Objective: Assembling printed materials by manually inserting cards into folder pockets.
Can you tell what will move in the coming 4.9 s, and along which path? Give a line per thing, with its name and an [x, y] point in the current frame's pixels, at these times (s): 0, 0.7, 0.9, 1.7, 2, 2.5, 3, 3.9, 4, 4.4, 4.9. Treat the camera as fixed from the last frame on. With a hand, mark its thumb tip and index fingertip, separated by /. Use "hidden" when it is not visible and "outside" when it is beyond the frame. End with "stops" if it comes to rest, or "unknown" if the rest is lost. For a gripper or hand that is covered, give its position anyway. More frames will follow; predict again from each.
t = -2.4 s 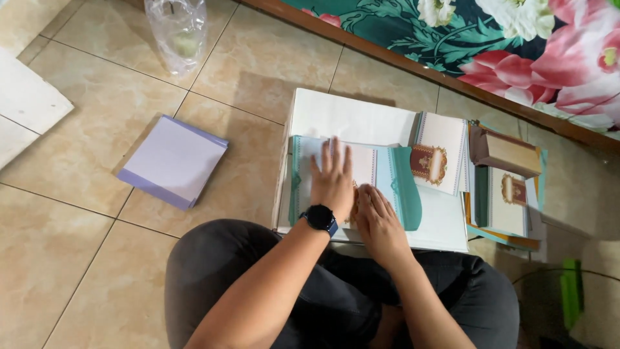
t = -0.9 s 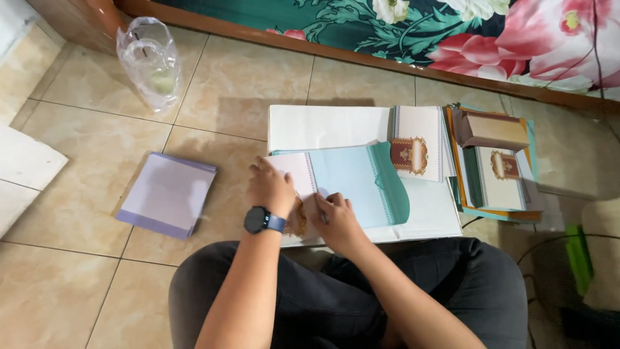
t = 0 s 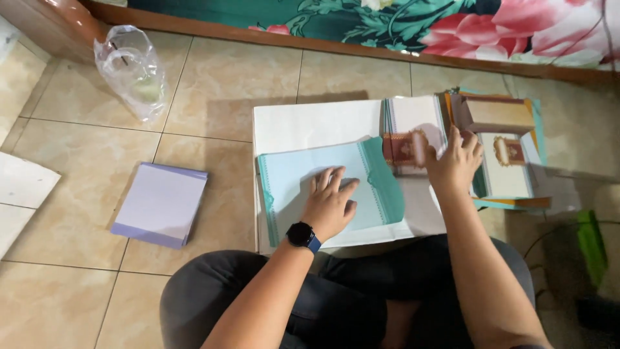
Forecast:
teal-edged printed invitation card: [415, 138] [397, 142] stops
teal-edged printed invitation card: [329, 189] [312, 193] [311, 194] [314, 195] [315, 195] [317, 194] [318, 194] [313, 192] [301, 189] [282, 202] [285, 198]
left hand: [353, 202]/[356, 183] [360, 202]/[358, 183] [354, 206]/[352, 182] [342, 199]/[350, 177] [341, 201]/[359, 172] [342, 201]/[361, 176] [343, 201]/[357, 181] [343, 174]/[331, 176] [306, 177]/[300, 169] [280, 178]/[267, 151] [284, 176]/[273, 154]
right hand: [429, 152]/[452, 128] [357, 220]/[351, 206] [364, 196]/[354, 172] [351, 227]/[368, 187] [364, 206]/[371, 187] [376, 200]/[394, 185] [391, 204]/[405, 178] [339, 222]/[329, 201] [303, 244]/[304, 217] [304, 234]/[300, 208] [290, 242]/[293, 202]

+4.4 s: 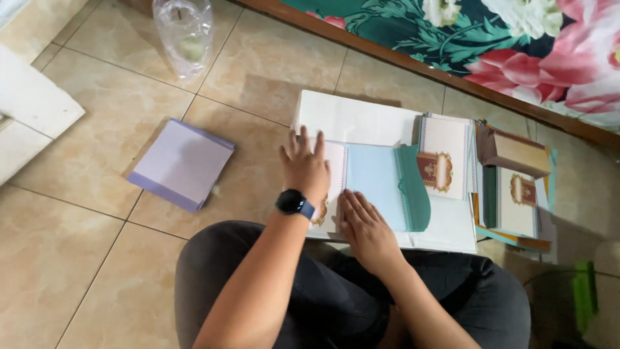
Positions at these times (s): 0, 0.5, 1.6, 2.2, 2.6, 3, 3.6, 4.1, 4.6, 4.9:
teal-edged printed invitation card: [323, 186] [323, 184] [408, 170] [461, 156] stops
teal-edged printed invitation card: [368, 184] [368, 184] [368, 184] [384, 184] [377, 187] [361, 186] [332, 182] [324, 184] [328, 182] [332, 181]
left hand: [325, 163]/[320, 134] [327, 162]/[319, 140] [397, 183]/[394, 185] [406, 216]/[411, 199] [394, 207]/[411, 179] [384, 208]/[401, 186] [320, 167]/[310, 153] [330, 156]/[313, 135] [328, 153]/[312, 133] [330, 147]/[305, 130]
right hand: [342, 221]/[341, 195] [323, 226]/[334, 189] [440, 203]/[444, 189] [464, 187]/[486, 175] [406, 214]/[404, 205] [396, 223]/[408, 202] [335, 236]/[337, 211] [339, 178]/[343, 151] [351, 224]/[352, 207] [347, 200]/[354, 191]

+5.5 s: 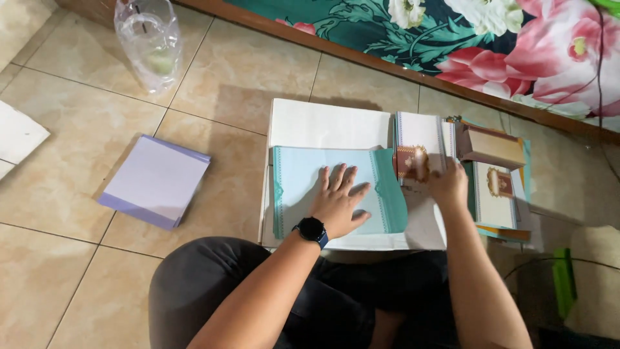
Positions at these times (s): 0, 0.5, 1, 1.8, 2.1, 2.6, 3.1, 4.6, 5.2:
teal-edged printed invitation card: [337, 191] [335, 192] [331, 194] [331, 193] [328, 190] [330, 189] [326, 189] [297, 195] [318, 173]
left hand: [369, 215]/[367, 185] [367, 217]/[371, 194] [354, 211]/[377, 174] [365, 203]/[368, 195] [351, 202]/[362, 192] [356, 201]/[361, 182] [372, 185]/[364, 173] [289, 175]/[269, 176] [299, 171]/[298, 157]
right hand: [434, 176]/[444, 164] [382, 208]/[401, 188] [377, 219]/[390, 194] [370, 221]/[367, 203] [372, 176]/[366, 151] [368, 245]/[384, 220] [378, 217]/[380, 196] [306, 265]/[321, 221] [331, 242]/[355, 199]

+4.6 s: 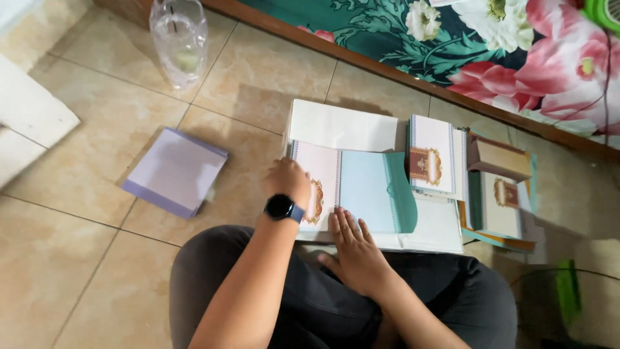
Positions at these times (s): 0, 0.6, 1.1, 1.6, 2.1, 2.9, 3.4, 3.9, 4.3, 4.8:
teal-edged printed invitation card: [314, 189] [335, 168] [453, 141] [433, 150] stops
teal-edged printed invitation card: [366, 191] [366, 191] [353, 189] [342, 189] [339, 188] [344, 189] [329, 177] [313, 190] stops
left hand: [306, 171]/[286, 171] [319, 164]/[318, 151] [391, 196]/[394, 178] [383, 218]/[380, 202] [380, 212]/[380, 183] [373, 202]/[379, 180] [321, 172]/[316, 154] [317, 167]/[299, 144] [317, 169]/[299, 143] [300, 180]/[284, 171]
right hand: [320, 256]/[336, 215] [347, 233]/[371, 193] [459, 173]/[468, 162] [392, 202]/[416, 184] [387, 200]/[383, 176] [392, 222]/[404, 202] [327, 237]/[336, 204] [329, 190]/[333, 168] [321, 254]/[330, 212] [340, 214]/[346, 186]

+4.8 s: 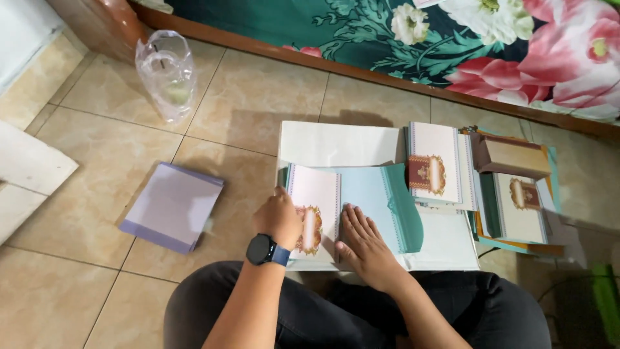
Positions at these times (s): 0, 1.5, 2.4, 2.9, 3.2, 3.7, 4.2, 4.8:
teal-edged printed invitation card: [314, 213] [436, 165] stops
teal-edged printed invitation card: [368, 207] [368, 207] [343, 210] [346, 212] [340, 210] [346, 217] [355, 216] [331, 213]
stack of unfolded blue and teal cards: [353, 209] [353, 209] [353, 209] [345, 213] [336, 211] [329, 213] stops
left hand: [298, 208]/[281, 199] [374, 235]/[361, 198] [379, 243]/[372, 206] [347, 203]/[329, 177] [299, 191]/[264, 188] [361, 212]/[361, 196] [378, 210]/[377, 192] [362, 210]/[361, 193]
right hand: [339, 244]/[344, 212] [416, 193]/[425, 172] [398, 229]/[416, 211] [396, 229]/[419, 204] [392, 230]/[404, 208] [391, 231]/[406, 208] [370, 245]/[372, 222] [369, 199]/[366, 171]

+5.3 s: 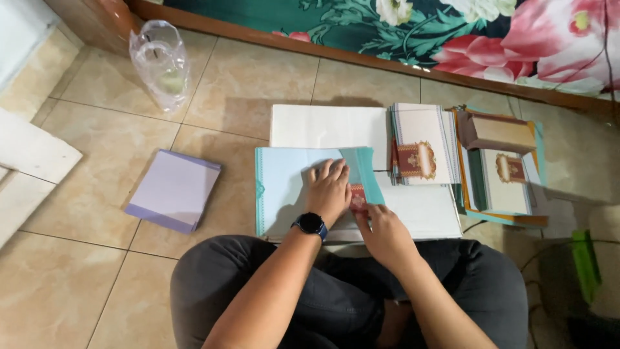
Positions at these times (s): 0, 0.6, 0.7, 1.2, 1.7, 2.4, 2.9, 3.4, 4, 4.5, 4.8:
teal-edged printed invitation card: [316, 193] [321, 187] [343, 183] [330, 192] [334, 195] [336, 192] [434, 138] [424, 141] stops
teal-edged printed invitation card: hidden hidden hidden [283, 193] [283, 193] [283, 193] [318, 189] stops
left hand: [347, 184]/[347, 168] [351, 163]/[347, 165] [343, 170]/[321, 158] [342, 182]/[340, 163] [336, 181]/[334, 160] [338, 175]/[329, 147] [373, 213]/[370, 180] [365, 199]/[360, 175] [347, 185]/[344, 165] stops
right hand: [357, 220]/[363, 208] [388, 204]/[380, 181] [351, 220]/[346, 202] [346, 220]/[337, 199] [343, 184]/[346, 158] [365, 209]/[366, 194] [460, 157]/[466, 145] [367, 205]/[388, 186] [363, 199]/[352, 178] [356, 232]/[361, 198] [355, 218]/[368, 193]

